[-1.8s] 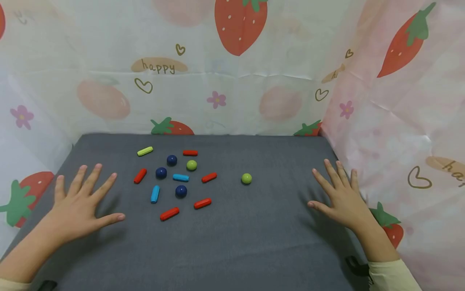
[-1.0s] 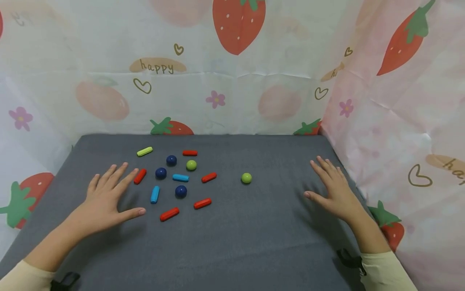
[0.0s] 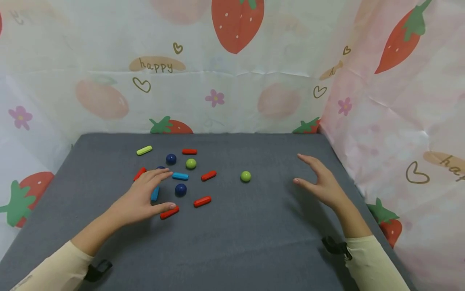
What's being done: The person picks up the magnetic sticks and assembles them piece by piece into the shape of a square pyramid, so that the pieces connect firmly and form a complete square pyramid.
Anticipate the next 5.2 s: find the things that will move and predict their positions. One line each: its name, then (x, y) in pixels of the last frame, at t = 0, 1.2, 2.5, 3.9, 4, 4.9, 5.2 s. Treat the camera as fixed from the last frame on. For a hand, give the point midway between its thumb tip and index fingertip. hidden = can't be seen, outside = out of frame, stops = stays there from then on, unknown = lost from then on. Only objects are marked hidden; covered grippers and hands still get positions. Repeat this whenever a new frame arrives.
red magnetic stick: (203, 201) (203, 201) (205, 200) (223, 176) (224, 175) (234, 175) (234, 175)
left hand: (176, 186) (204, 194) (207, 199) (226, 176) (227, 175) (235, 175) (235, 175)
right hand: (289, 167) (261, 168) (246, 171) (242, 173) stops

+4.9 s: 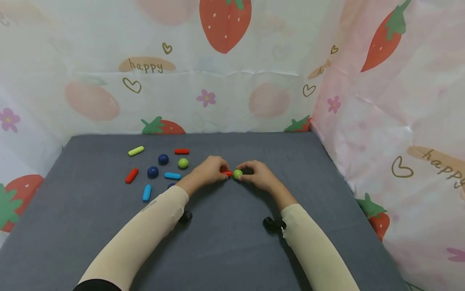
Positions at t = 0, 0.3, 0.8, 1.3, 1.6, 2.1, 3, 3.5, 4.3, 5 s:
green magnetic ball: (183, 163) (183, 163) (183, 163) (183, 163) hidden hidden (183, 163) (184, 162) (209, 166) (220, 173)
left hand: (227, 174) (228, 174) (227, 173) (222, 168) (214, 163) (195, 157) (186, 161) (188, 160) (209, 165) (220, 171)

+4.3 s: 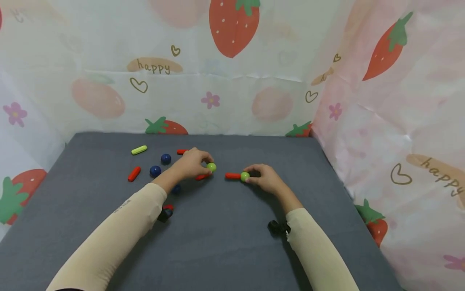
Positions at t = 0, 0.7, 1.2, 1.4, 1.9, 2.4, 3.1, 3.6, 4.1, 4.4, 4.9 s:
green magnetic ball: (245, 176) (246, 177) (247, 179) (247, 182) (245, 187) (242, 191) (237, 194) stops
red magnetic stick: (232, 175) (233, 176) (235, 177) (236, 178) (236, 179) (236, 181) (235, 183) stops
green magnetic ball: (211, 167) (222, 175) (223, 174) (224, 174) (227, 171) (231, 172) (234, 172) stops
left hand: (212, 166) (222, 173) (224, 172) (225, 172) (227, 170) (230, 169) (232, 170) (233, 171) (233, 172) (233, 172) (224, 168)
right hand: (241, 173) (242, 174) (243, 176) (243, 179) (243, 184) (240, 187) (237, 189) (241, 171) (236, 170) stops

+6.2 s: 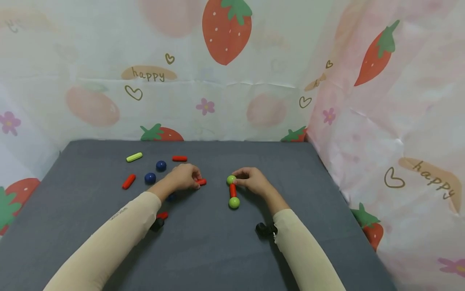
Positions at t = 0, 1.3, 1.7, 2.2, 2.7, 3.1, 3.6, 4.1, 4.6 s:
red magnetic stick: (200, 183) (220, 179) stops
left hand: (200, 181) (221, 180) (219, 180) (219, 180) (218, 180) (212, 172) (196, 171) (179, 180) (173, 188)

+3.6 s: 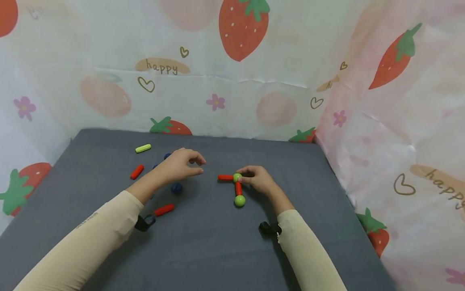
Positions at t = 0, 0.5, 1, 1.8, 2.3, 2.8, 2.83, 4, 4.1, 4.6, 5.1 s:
green magnetic ball: (240, 200) (240, 200) (240, 200) (240, 200) (240, 200) (240, 200) (240, 200) (240, 200) (240, 200) (236, 204) (229, 208)
dark blue magnetic ball: (177, 188) (177, 188) (177, 188) (177, 189) (184, 180) (198, 175) (199, 175) (213, 179) (213, 178) (215, 178) (219, 176)
left hand: (204, 166) (187, 175) (180, 182) (180, 186) (187, 178) (199, 173) (200, 173) (214, 177) (214, 176) (215, 175) (219, 174)
right hand: (234, 174) (234, 174) (234, 174) (234, 174) (234, 174) (235, 174) (235, 174) (234, 174) (234, 174) (236, 177) (238, 183)

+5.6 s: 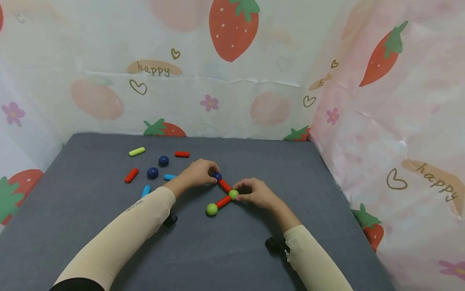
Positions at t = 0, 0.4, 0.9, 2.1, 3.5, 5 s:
green magnetic ball: (211, 209) (205, 207) (198, 200) stops
red magnetic stick: (223, 202) (218, 203) (211, 201) stops
green magnetic ball: (234, 195) (231, 199) (225, 202) stops
left hand: (217, 175) (220, 175) (223, 176) (221, 176) (171, 191) (162, 206)
right hand: (231, 190) (228, 194) (224, 197) (222, 175) stops

